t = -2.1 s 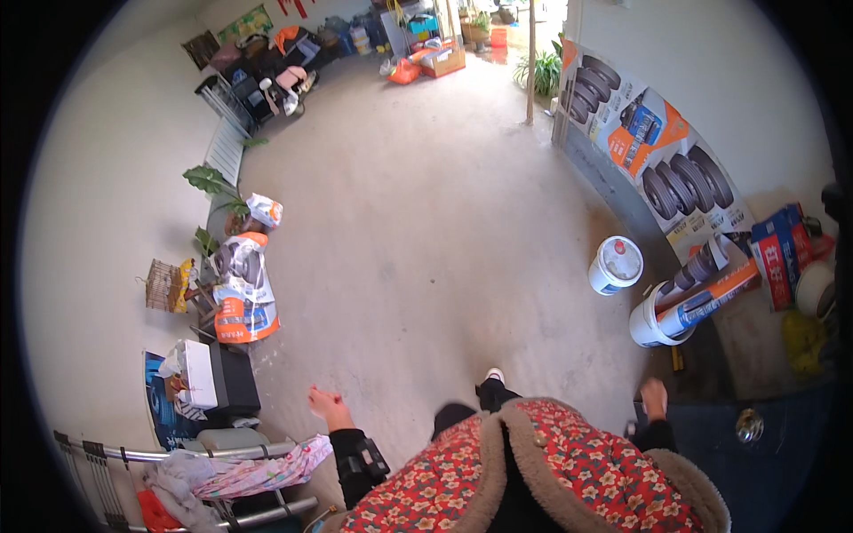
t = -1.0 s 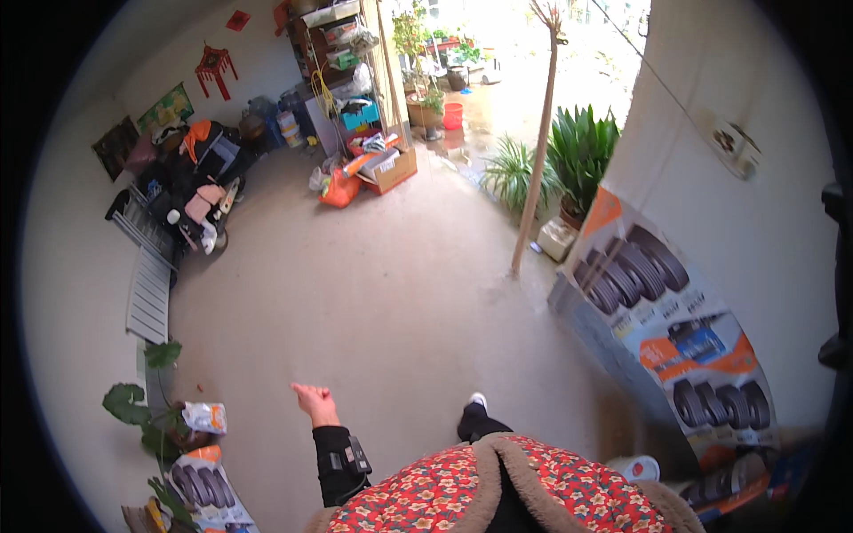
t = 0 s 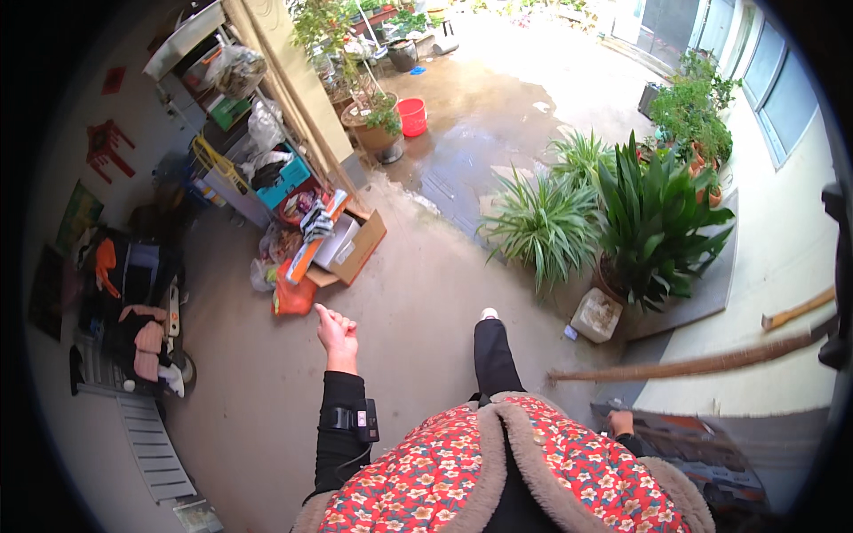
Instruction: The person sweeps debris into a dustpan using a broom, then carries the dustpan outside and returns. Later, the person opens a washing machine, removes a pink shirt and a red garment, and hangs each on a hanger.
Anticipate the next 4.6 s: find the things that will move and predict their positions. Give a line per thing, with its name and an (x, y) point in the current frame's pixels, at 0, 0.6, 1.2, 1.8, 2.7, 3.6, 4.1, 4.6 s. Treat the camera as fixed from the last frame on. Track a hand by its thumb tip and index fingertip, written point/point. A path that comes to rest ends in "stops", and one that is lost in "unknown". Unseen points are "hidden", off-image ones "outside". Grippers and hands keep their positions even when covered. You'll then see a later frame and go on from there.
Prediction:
left hand: (315, 304)/(330, 319) (372, 156)/(380, 161) (390, 75)/(396, 74) (432, 44)/(431, 49) (359, 56)/(365, 54) (326, 47)/(330, 46) (309, 58)/(312, 56) (285, 55)/(288, 54)
right hand: (606, 414)/(605, 419) (550, 153)/(552, 165) (579, 204)/(583, 209) (508, 54)/(509, 57) (438, 15)/(434, 14) (408, 17)/(406, 18) (343, 24)/(341, 26) (348, 27)/(348, 28)

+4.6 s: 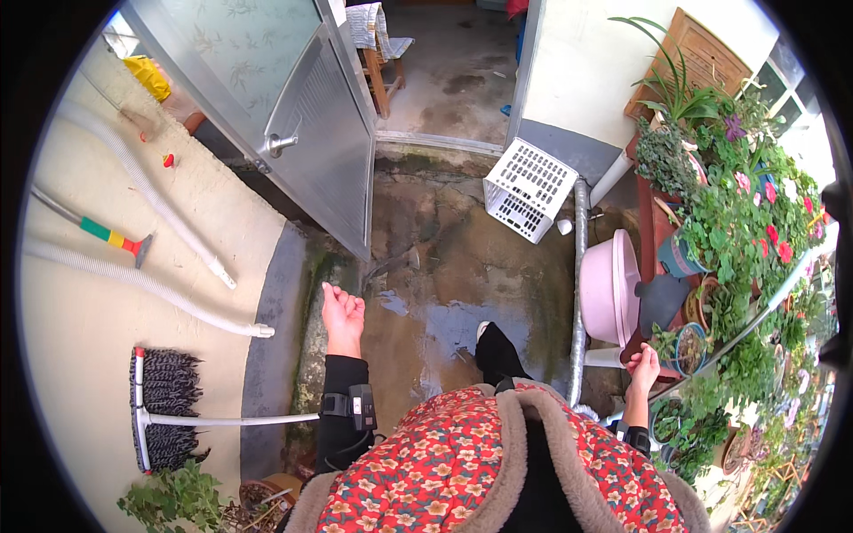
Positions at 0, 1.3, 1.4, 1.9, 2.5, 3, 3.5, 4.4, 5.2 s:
left hand: (322, 283)/(335, 292) (363, 53)/(369, 54) (375, 47)/(380, 48) (407, 17)/(409, 18) outside outside outside outside outside
right hand: (648, 347)/(642, 344) (445, 29)/(441, 33) (437, 21)/(433, 25) (487, 27)/(486, 29) outside outside outside outside outside

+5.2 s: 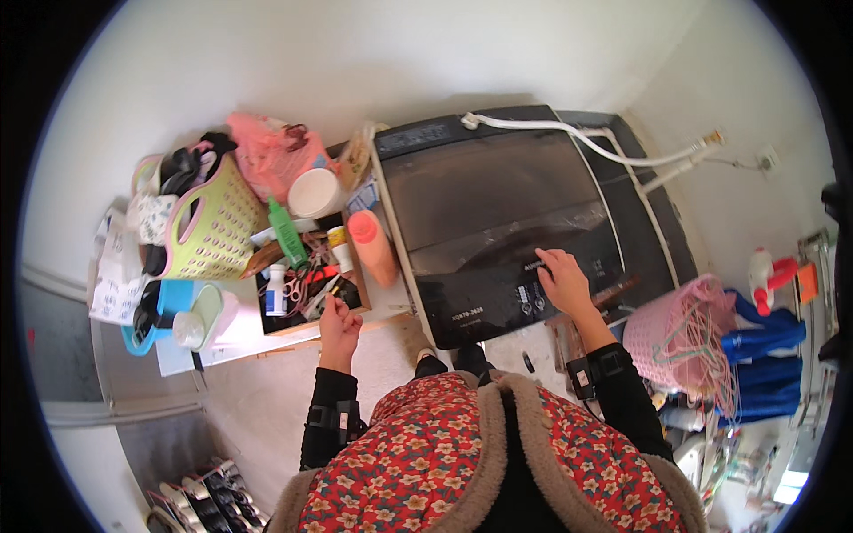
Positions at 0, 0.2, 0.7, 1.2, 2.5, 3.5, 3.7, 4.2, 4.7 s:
dark washing machine lid: (493, 203) (491, 196) (497, 187) (483, 118) stops
left hand: (328, 293)/(337, 304) (304, 314)/(317, 323) (288, 362)/(302, 364) (289, 366)/(304, 367) (408, 284)/(418, 292) (408, 283)/(419, 291) (408, 282)/(418, 291) (400, 284)/(407, 294) (397, 284)/(405, 295)
right hand: (544, 272)/(541, 256) (516, 269)/(516, 263) (529, 201)/(547, 215) (493, 121)/(506, 126) (581, 286)/(586, 272) stops

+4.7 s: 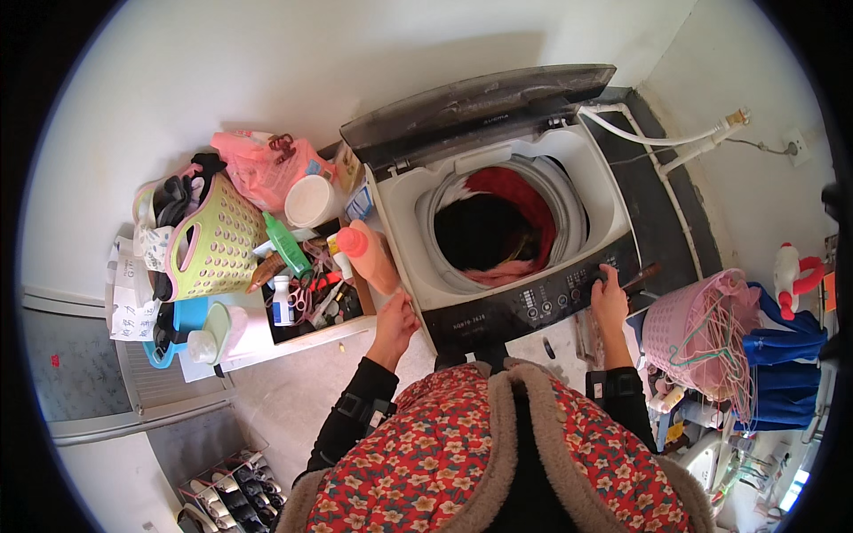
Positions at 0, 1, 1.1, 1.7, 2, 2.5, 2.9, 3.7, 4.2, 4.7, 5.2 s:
pink shirt: (498, 273) (498, 273) (498, 273) (462, 211) (498, 228) (682, 267) (752, 418) (653, 503) (608, 475) (585, 493) (613, 489)
left hand: (399, 289)/(408, 300) (399, 296)/(410, 306) (399, 297)/(410, 308) (397, 304)/(411, 310) (404, 291)/(418, 297) (453, 247)/(463, 243) (658, 390)/(689, 325) (633, 435)/(631, 434) (552, 429)/(569, 405) (509, 410)/(523, 392) (536, 413)/(548, 397)
right hand: (599, 282)/(604, 263) (485, 223)/(485, 216) (479, 227)/(480, 221) (482, 203)/(489, 206) (550, 204)/(541, 207) (824, 301)/(824, 275) unknown

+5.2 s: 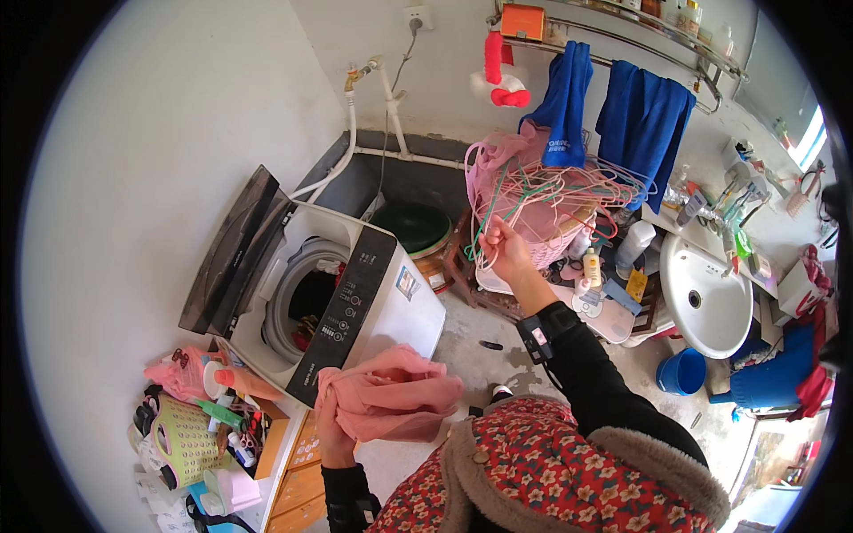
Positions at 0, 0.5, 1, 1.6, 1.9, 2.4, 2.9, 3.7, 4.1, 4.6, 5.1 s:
pink shirt: (389, 396) (390, 398) (370, 405) (347, 381) (350, 383) (356, 388) (361, 398) (315, 384) (332, 389) (355, 370) (351, 355)
pale pink wire hanger: (522, 213) (507, 225) (490, 284) (502, 328) (478, 323) (419, 354) (386, 362) (324, 315) (308, 352) (327, 348) (317, 317)
left hand: (328, 389)/(338, 374) (336, 391)/(345, 376) (313, 383)/(316, 362) (305, 355)/(311, 335) (311, 361)/(315, 339) (370, 377)/(358, 355) (331, 382)/(323, 366) (277, 354)/(267, 359) (267, 380)/(261, 374) (282, 367)/(269, 369) (294, 352)/(294, 348)
right hand: (501, 220)/(495, 217) (487, 226)/(481, 222) (490, 285)/(485, 260) (489, 334)/(478, 317) (487, 313)/(483, 317) (409, 351)/(401, 354) (447, 323)/(438, 306) (378, 370)/(375, 356) (402, 303)/(393, 296) (417, 274)/(414, 273) (357, 313)/(350, 291)

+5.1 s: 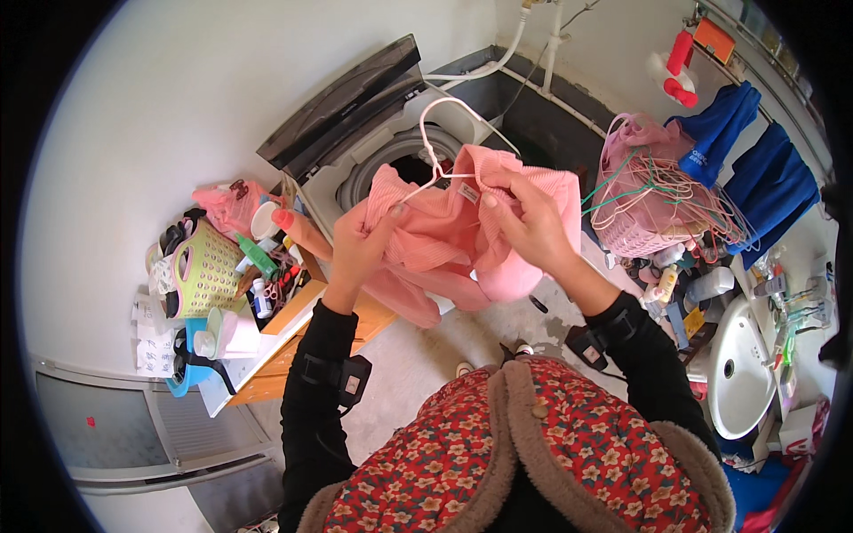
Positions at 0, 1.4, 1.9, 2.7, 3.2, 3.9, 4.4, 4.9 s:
pink shirt: (460, 237) (467, 189) (486, 203) (520, 252) (522, 237) (536, 252) (517, 245) (514, 250)
pale pink wire hanger: (443, 184) (490, 92) (518, 93) (512, 174) (519, 163) (532, 172) (516, 174) (500, 169)
left hand: (395, 210)/(395, 207) (529, 222)/(520, 190) (523, 221)/(524, 205) (504, 226)/(506, 207) (490, 232)/(497, 216) (494, 233)/(503, 228) (505, 207)/(516, 200) (522, 209)/(531, 193)
right hand: (492, 197)/(494, 172) (541, 107)/(543, 113) (570, 120)/(561, 113) (556, 199)/(556, 194) (570, 192)/(575, 194) (575, 206)/(570, 199) (557, 207)/(550, 201) (543, 203)/(538, 199)

